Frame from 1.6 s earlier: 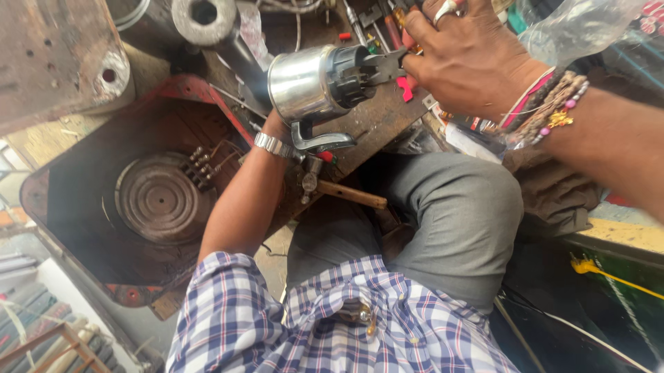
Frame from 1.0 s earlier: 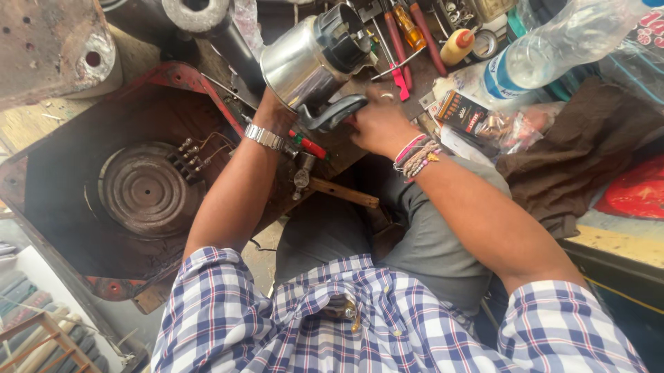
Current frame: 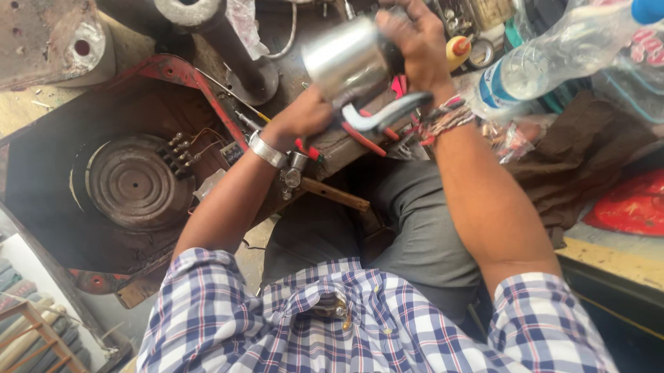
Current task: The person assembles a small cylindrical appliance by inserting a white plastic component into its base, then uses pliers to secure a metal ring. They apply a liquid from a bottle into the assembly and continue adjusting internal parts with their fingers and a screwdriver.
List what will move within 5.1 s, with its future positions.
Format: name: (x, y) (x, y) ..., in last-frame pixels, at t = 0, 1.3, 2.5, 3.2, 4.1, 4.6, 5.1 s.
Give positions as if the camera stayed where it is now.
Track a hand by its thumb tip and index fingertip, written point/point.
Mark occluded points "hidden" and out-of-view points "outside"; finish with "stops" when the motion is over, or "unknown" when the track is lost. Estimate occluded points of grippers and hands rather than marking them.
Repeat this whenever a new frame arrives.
steel mixer jar with black base and handle: (348, 60) (373, 54) (369, 50) stops
left hand: (334, 101)/(348, 71) (362, 93)/(346, 81) stops
right hand: (384, 25)/(382, 11) (385, 13)/(366, 23) (379, 9)/(360, 19) (378, 8)/(358, 17) stops

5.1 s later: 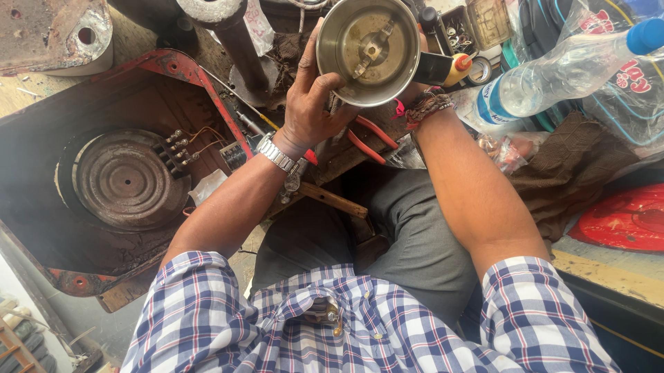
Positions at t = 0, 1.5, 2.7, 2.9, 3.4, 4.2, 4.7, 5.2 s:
steel mixer jar with black base and handle: (368, 53) (368, 55) (371, 56) (369, 54) (349, 38) (318, 73) (322, 75) (315, 70)
white plastic toothed coupler: hidden hidden hidden hidden hidden (358, 43) (364, 47) (339, 50)
left hand: (361, 98)/(341, 78) (361, 99)/(342, 80) (362, 101)/(344, 81) (362, 99)/(344, 79) (355, 85)/(328, 65) (311, 45)/(336, 33) (324, 56)/(340, 39) (307, 45)/(335, 27)
right hand: (381, 14)/(358, 16) (383, 16)/(358, 18) (383, 16)/(356, 15) (382, 15)/(355, 13) (408, 19)/(373, 38) (344, 70)/outside (353, 69)/(372, 2) (395, 26)/(388, 18)

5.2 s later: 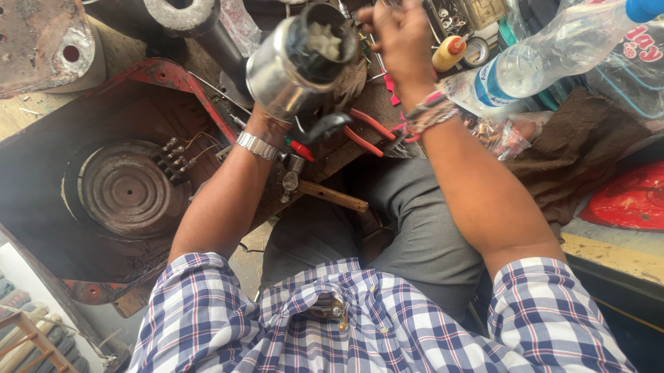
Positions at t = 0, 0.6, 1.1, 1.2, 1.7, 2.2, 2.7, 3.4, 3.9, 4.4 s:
steel mixer jar with black base and handle: (301, 64) (296, 63) (298, 69) (301, 69) (301, 71) (301, 76) (307, 81) (297, 74) (299, 64) (301, 76)
metal T-handle wrench: (382, 66) (382, 66) hidden hidden hidden (381, 63) (379, 72) (376, 63) (364, 74) (367, 107)
white plastic toothed coupler: (323, 41) (320, 45) (325, 53) (327, 54) (335, 53) (342, 63) (350, 72) (351, 61) (333, 51) (333, 67)
left hand: (289, 40)/(317, 19) (288, 39)/(312, 24) (299, 72)/(312, 48) (305, 75)/(314, 57) (298, 40)/(327, 33) (311, 85)/(322, 58) (326, 107)/(333, 82) (295, 61)/(319, 45) (303, 75)/(312, 49) (326, 95)/(328, 41)
right hand: (379, 11)/(372, 4) (325, 56)/(336, 47) (379, 48)/(382, 29) (381, 40)/(384, 20) (411, 36)/(407, 23) (405, 75)/(394, 67) (405, 85)/(390, 74) (393, 57)/(390, 49) (375, 103)/(359, 81) (332, 110)/(345, 48)

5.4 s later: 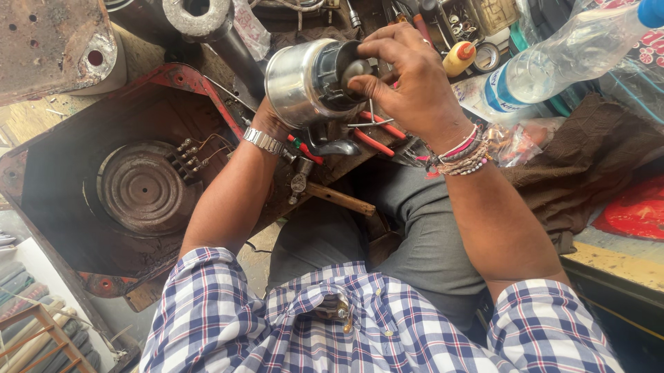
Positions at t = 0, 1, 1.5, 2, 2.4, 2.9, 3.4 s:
white plastic toothed coupler: (357, 75) (362, 97) (362, 97) (362, 97) (362, 97) (362, 97) hidden
left hand: (331, 90)/(345, 59) (337, 88)/(340, 50) (314, 54)/(337, 38) (325, 71)/(339, 38) (323, 69)/(340, 42) (316, 62)/(336, 39) (334, 86)/(345, 52)
right hand: (348, 90)/(360, 50) (391, 63)/(398, 49) unknown

